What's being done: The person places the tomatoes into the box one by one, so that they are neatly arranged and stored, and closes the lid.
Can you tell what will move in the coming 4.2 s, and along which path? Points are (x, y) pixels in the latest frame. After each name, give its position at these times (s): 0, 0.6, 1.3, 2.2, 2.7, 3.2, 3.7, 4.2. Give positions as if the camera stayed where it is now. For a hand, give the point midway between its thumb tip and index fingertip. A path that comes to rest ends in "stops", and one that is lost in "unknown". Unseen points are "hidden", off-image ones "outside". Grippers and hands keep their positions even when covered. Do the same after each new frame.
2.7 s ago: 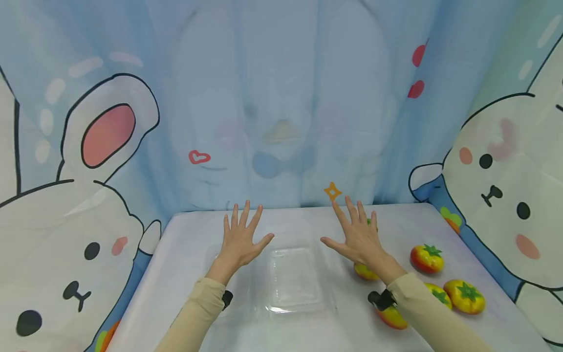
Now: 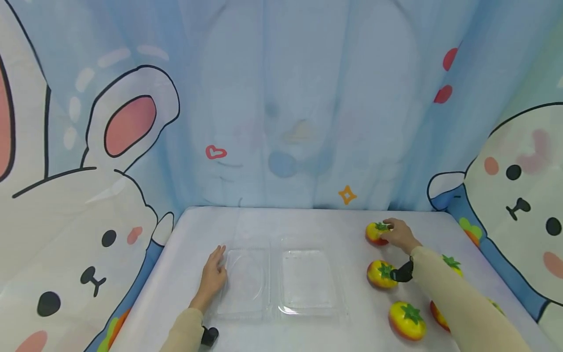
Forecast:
red-yellow tomato: (377, 234) (370, 236) (341, 223) (294, 251) stops
right hand: (396, 228) (389, 230) (358, 218) (311, 245) stops

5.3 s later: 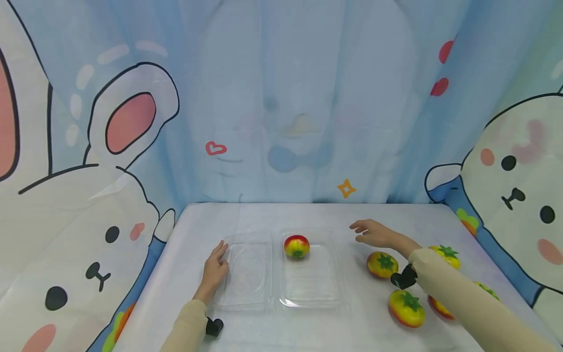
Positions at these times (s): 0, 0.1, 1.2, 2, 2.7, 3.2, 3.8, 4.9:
red-yellow tomato: (383, 265) (383, 265) (381, 268) (344, 236) (306, 258) (299, 262) stops
right hand: (365, 233) (369, 236) (390, 255) (356, 227) (322, 250) (315, 255) (314, 257) (333, 245)

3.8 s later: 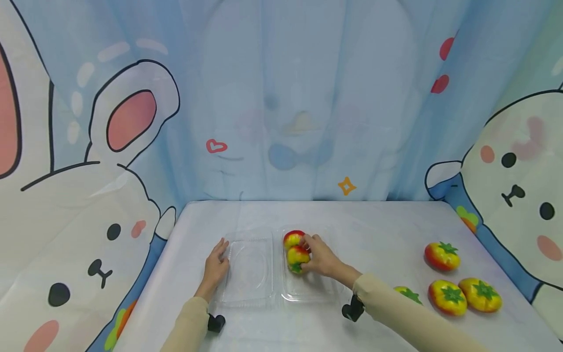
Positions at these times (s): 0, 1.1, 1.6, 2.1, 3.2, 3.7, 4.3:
red-yellow tomato: (406, 297) (406, 297) (406, 297) (406, 297) (412, 315) (398, 299) (353, 252)
right hand: (314, 254) (334, 242) (385, 259) (406, 283) (418, 295) (405, 282) (363, 240)

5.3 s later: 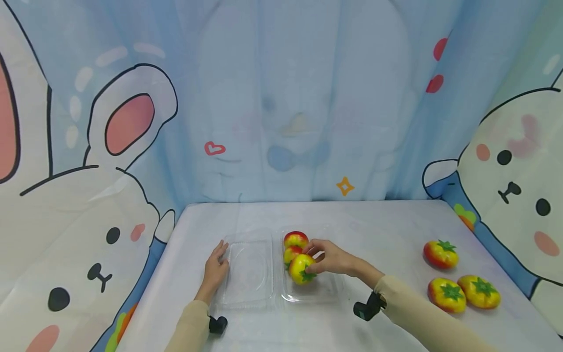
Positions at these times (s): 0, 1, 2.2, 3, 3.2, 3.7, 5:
red-yellow tomato: (303, 269) (305, 281) stops
right hand: (319, 260) (319, 272) (321, 272) (320, 273) (321, 272) (326, 263) unknown

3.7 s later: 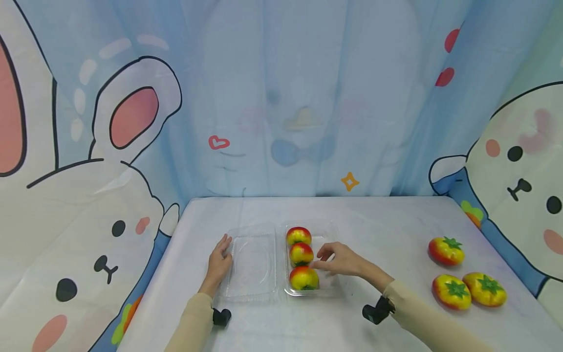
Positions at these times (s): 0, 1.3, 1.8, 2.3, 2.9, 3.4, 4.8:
red-yellow tomato: (446, 251) (446, 251) (443, 252) (440, 253) (403, 235) (354, 223) (322, 240)

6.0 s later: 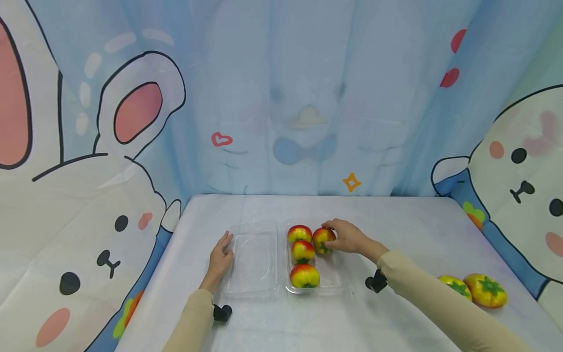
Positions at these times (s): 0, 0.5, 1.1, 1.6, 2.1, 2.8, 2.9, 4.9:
red-yellow tomato: (486, 290) (486, 290) (486, 290) (486, 290) (486, 290) hidden hidden (475, 284)
right hand: (338, 234) (337, 234) (338, 232) (337, 236) (338, 235) (386, 224) (395, 226) (471, 265)

